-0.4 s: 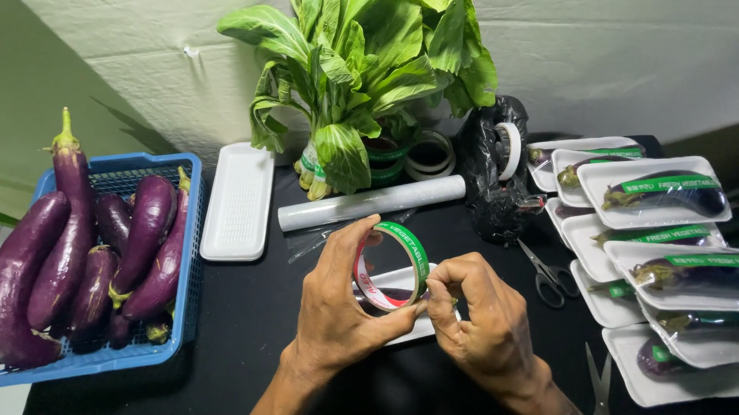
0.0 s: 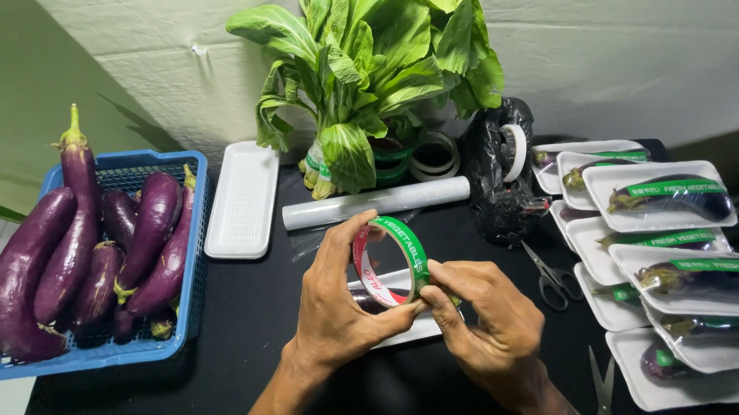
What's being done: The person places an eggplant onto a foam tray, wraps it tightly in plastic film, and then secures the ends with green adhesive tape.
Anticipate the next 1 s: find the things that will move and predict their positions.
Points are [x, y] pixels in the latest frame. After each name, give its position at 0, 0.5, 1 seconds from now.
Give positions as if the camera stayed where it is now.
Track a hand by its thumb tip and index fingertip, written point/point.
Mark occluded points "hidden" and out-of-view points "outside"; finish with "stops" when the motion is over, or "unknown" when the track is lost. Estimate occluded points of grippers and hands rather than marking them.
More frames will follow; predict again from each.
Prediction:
green printed adhesive tape roll: [389, 262] [394, 269] [383, 321]
left hand: [425, 297]/[371, 214] [428, 312]/[377, 209] [416, 370]/[396, 277]
right hand: [427, 293]/[432, 267] [436, 289]/[442, 294] [458, 327]/[465, 336]

